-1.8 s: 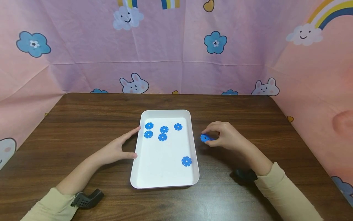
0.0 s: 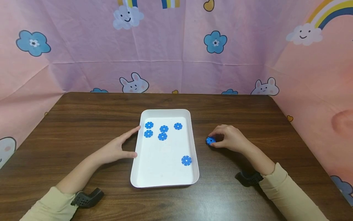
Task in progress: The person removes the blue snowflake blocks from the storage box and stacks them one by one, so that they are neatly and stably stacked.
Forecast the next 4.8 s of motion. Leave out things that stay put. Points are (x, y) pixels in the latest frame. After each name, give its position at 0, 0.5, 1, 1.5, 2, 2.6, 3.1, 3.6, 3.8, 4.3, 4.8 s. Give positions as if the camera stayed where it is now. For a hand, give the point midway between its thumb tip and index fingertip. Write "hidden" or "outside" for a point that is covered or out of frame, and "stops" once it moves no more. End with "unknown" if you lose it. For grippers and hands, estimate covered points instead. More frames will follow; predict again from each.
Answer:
blue snowflake block: (186, 160) (186, 160) (186, 160) (186, 160) (186, 160) (186, 160) (186, 160) (186, 160) (187, 160) (186, 158) (189, 151)
right hand: (204, 141) (204, 141) (201, 138) (188, 147) (180, 156) (178, 160) (177, 162) (178, 163) (178, 163) (176, 161) (181, 153)

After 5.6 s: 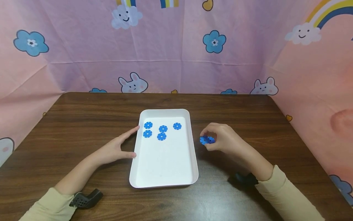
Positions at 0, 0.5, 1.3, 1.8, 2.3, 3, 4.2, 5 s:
right hand: (198, 142) (202, 140) (204, 140) (203, 140) (203, 141) (204, 141) (202, 139) (189, 128)

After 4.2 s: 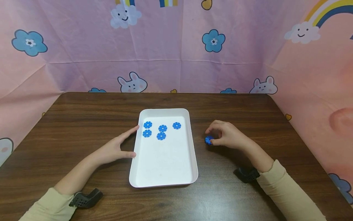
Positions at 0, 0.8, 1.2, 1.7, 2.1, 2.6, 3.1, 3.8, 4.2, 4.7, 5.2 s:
right hand: (202, 138) (189, 128) (177, 122) (161, 121) (149, 123) (143, 125) (141, 130) (140, 134) (140, 135) (141, 136) (142, 131)

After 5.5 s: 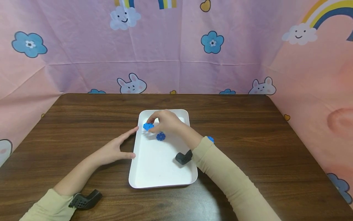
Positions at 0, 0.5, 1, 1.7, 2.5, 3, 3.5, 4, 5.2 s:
blue snowflake block: (149, 127) (154, 121) (166, 117) (182, 126) (198, 133) (205, 135) (209, 137) stops
right hand: (143, 127) (148, 121) (160, 118) (176, 127) (191, 134) (198, 137) (202, 138) stops

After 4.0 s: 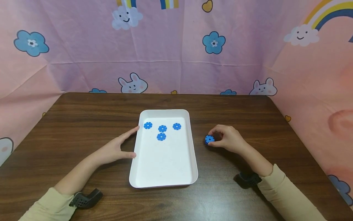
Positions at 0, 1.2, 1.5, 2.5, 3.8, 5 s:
right hand: (203, 140) (203, 140) (203, 140) (201, 129) (158, 118) (141, 122)

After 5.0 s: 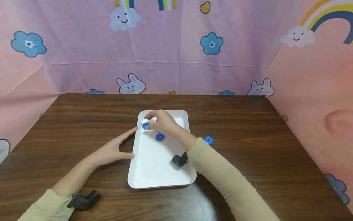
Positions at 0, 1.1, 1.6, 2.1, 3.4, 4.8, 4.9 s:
blue snowflake block: (146, 126) (147, 126) (148, 127) (148, 122) (171, 119) (202, 132) (203, 133)
right hand: (140, 123) (140, 126) (142, 127) (143, 122) (165, 120) (196, 133) (197, 133)

